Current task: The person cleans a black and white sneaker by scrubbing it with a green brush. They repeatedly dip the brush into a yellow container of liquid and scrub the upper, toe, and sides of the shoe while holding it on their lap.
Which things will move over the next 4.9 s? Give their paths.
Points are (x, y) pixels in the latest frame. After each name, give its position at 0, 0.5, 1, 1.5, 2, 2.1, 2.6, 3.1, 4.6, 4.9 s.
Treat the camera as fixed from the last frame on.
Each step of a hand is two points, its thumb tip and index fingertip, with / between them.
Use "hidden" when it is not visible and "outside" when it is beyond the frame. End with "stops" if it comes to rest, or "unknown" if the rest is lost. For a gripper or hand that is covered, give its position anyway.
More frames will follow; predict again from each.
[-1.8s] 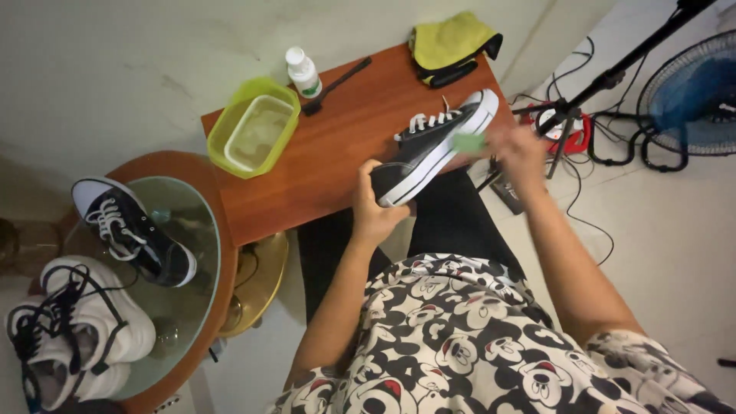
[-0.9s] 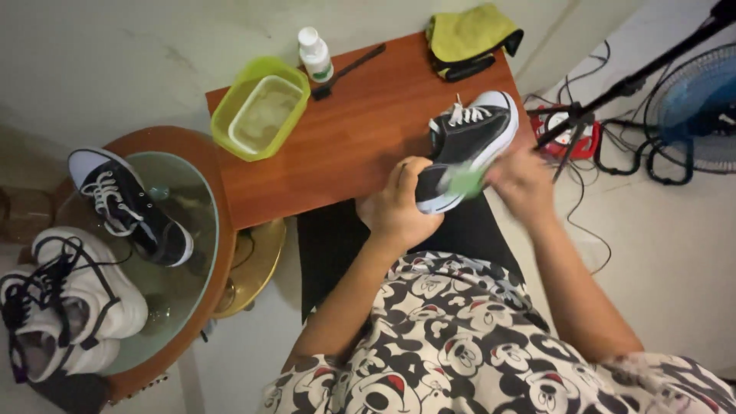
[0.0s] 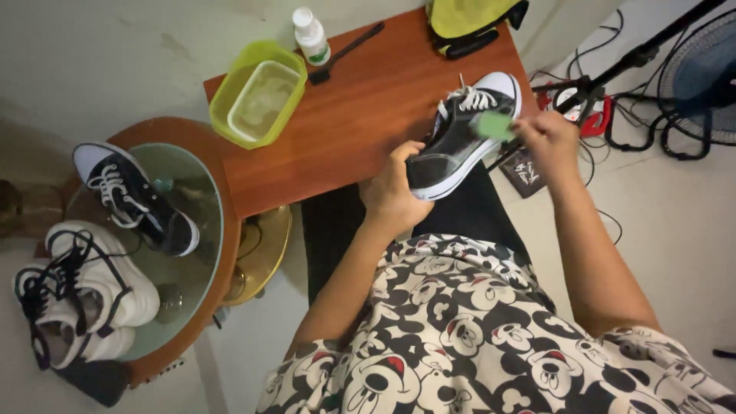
black and white sneaker: (462, 138) (454, 133) (436, 130) (444, 123) (443, 119) (446, 124) (459, 126) (452, 121) (435, 130) (436, 127)
green scrub brush: (504, 127) (495, 134) (511, 112) (521, 113) (524, 113) (522, 115) (479, 128) (484, 114) (466, 120) (463, 125)
left hand: (426, 191)/(416, 148) (406, 184)/(402, 158) (375, 182)/(381, 151) (419, 153)/(412, 148) (430, 109)/(432, 114) (437, 106)/(440, 111) (436, 102)/(455, 105) (421, 109)/(448, 108) (445, 161)/(451, 157) (440, 152)/(444, 153)
right hand: (507, 130)/(520, 139) (502, 136)/(509, 142) (520, 117)/(520, 120) (529, 122)/(527, 125) (530, 122)/(527, 124) (526, 119)/(522, 123) (483, 129)/(489, 125) (487, 121)/(491, 124) (490, 114)/(495, 112) (476, 118)/(486, 120)

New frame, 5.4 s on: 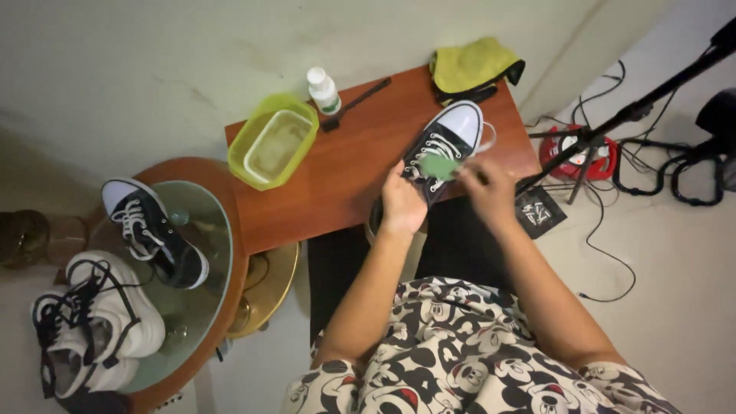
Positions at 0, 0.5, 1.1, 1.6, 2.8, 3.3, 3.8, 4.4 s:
green scrub brush: (449, 169) (466, 162) (463, 167) (479, 169) (496, 162) (498, 160) (499, 162) (457, 228)
left hand: (404, 153)/(423, 148) (388, 138)/(432, 142) (399, 135)/(434, 141) (416, 143)/(431, 147) (427, 150)/(433, 158) (438, 157)/(443, 164) (436, 144)/(449, 158) (453, 162)/(449, 162)
right hand: (469, 163)/(475, 163) (480, 159)/(493, 153) (472, 165)/(485, 161) (491, 167)/(508, 160) (495, 168)/(511, 163) (499, 170)/(514, 161) (498, 168)/(512, 161) (464, 228)/(477, 211)

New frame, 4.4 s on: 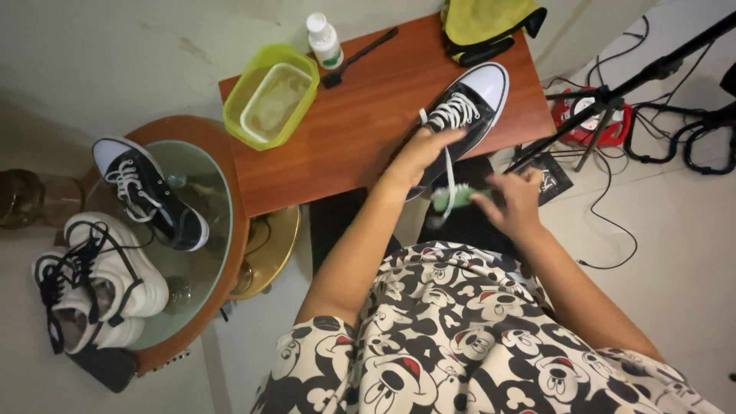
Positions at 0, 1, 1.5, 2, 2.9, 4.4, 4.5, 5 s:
black and white sneaker: (454, 122) (446, 126) (445, 127) (449, 135) (456, 139) (456, 129) (456, 132) (458, 140)
green scrub brush: (463, 197) (525, 158) (493, 146) (458, 162) (493, 146) (451, 171) (481, 143) (487, 136)
left hand: (463, 126)/(459, 126) (387, 149)/(397, 133) (414, 198)/(408, 174) (409, 175)/(406, 160) (415, 180)/(405, 152) (416, 177)/(408, 144) (416, 175)/(407, 141) (416, 177)/(412, 151)
right hand: (471, 197)/(485, 180) (532, 161)/(553, 150) (499, 149)/(515, 142) (469, 158)/(477, 156) (493, 142)/(503, 144) (460, 157)/(469, 161) (475, 143)/(485, 150) (485, 144)/(495, 140)

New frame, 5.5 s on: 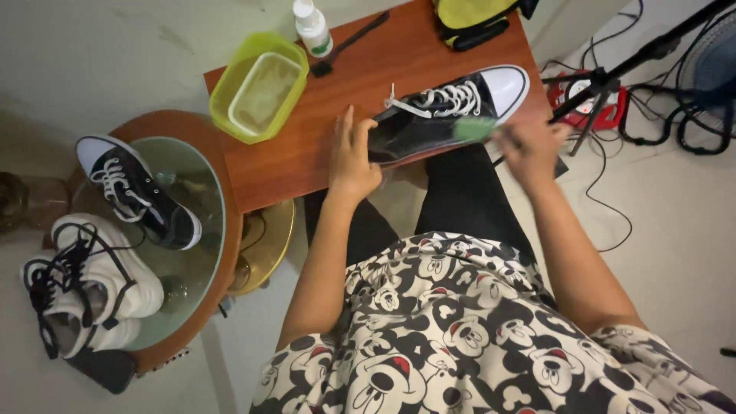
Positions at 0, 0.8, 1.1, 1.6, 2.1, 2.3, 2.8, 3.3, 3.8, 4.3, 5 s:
black and white sneaker: (443, 115) (455, 113) (458, 117) (466, 110) (430, 95) (439, 104) (420, 112) (419, 108) (414, 112) (398, 103) (405, 123)
green scrub brush: (484, 131) (531, 121) (521, 130) (516, 115) (504, 79) (499, 86) (489, 93) (464, 101) (454, 104) (450, 98) (449, 108)
left hand: (368, 162)/(375, 128) (458, 130)/(447, 122) (455, 111)/(446, 119) (443, 95)/(467, 101) (419, 111)/(433, 102) (426, 118)/(433, 110) (416, 139)/(416, 136) (410, 123)/(422, 110) (409, 118)/(419, 105) (395, 107)/(406, 97) (393, 101)/(408, 97)
right hand: (492, 136)/(503, 134) (531, 125)/(539, 126) (525, 132)/(538, 132) (522, 121)/(526, 124) (501, 86)/(508, 84) (497, 91)/(505, 88) (496, 103)/(492, 110) (477, 95)/(475, 103) (472, 90)/(472, 100) (457, 99)/(459, 110) (457, 104)/(462, 119)

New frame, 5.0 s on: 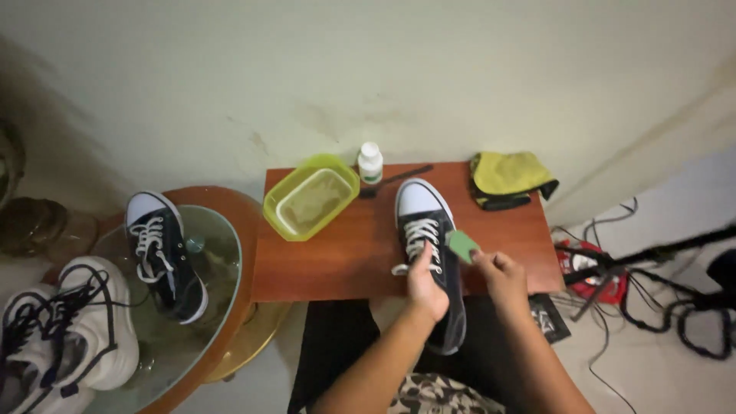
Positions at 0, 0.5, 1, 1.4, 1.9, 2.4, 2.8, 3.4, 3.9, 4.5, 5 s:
black and white sneaker: (430, 255) (429, 248) (433, 239) (436, 251) (430, 249) (432, 243) (436, 241) (441, 243) (441, 243) (452, 248) (450, 245)
green scrub brush: (469, 251) (458, 257) (459, 261) (499, 259) (471, 254) (485, 254) (482, 259) (497, 260) (491, 268) (481, 284) (478, 286)
left hand: (424, 234)/(437, 233) (415, 239)/(427, 239) (415, 236)/(427, 233) (419, 249)/(430, 240) (409, 239)/(426, 232) (430, 239)/(438, 233) (435, 239)/(443, 232) (436, 235)/(445, 233) (451, 241)/(455, 240) (443, 240)/(456, 244) (440, 239)/(452, 242)
right hand: (477, 250)/(479, 263) (475, 248)/(479, 252) (475, 248)/(477, 253) (494, 264)/(501, 277) (472, 254)/(481, 275) (485, 256)/(493, 276) (487, 258)/(505, 285) (500, 260)/(511, 285) (494, 271)/(501, 280) (497, 279)/(503, 285) (486, 282)/(500, 287)

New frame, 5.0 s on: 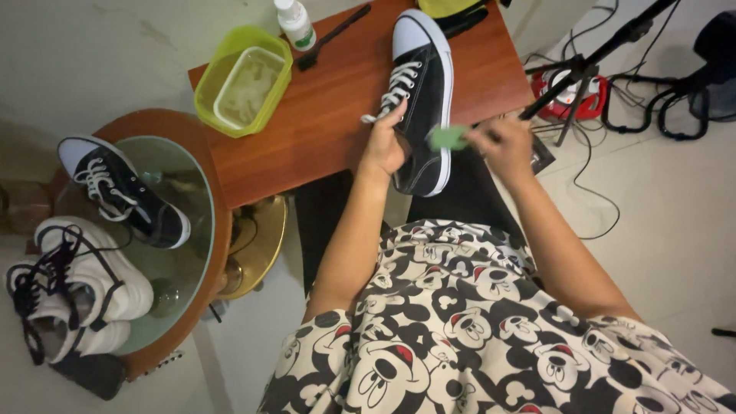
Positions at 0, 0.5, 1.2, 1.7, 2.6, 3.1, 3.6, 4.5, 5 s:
black and white sneaker: (420, 101) (429, 105) (434, 92) (439, 96) (441, 103) (433, 127) (435, 129) (423, 131) (442, 130)
green scrub brush: (459, 138) (461, 144) (439, 143) (430, 143) (420, 158) (481, 122) (481, 125) (472, 118) (485, 123)
left hand: (407, 97)/(422, 98) (427, 92)/(431, 95) (439, 95)/(429, 99) (436, 114)/(433, 109) (446, 115)/(421, 119) (438, 118)/(428, 121) (438, 119)/(433, 127) (437, 116)/(440, 120) (453, 108)/(460, 113)
right hand: (466, 131)/(482, 133) (467, 137)/(482, 138) (445, 137)/(471, 129) (442, 138)/(463, 135) (418, 164)/(442, 159) (489, 129)/(504, 124) (485, 129)/(529, 106) (469, 135)/(486, 117) (479, 141)/(493, 128)

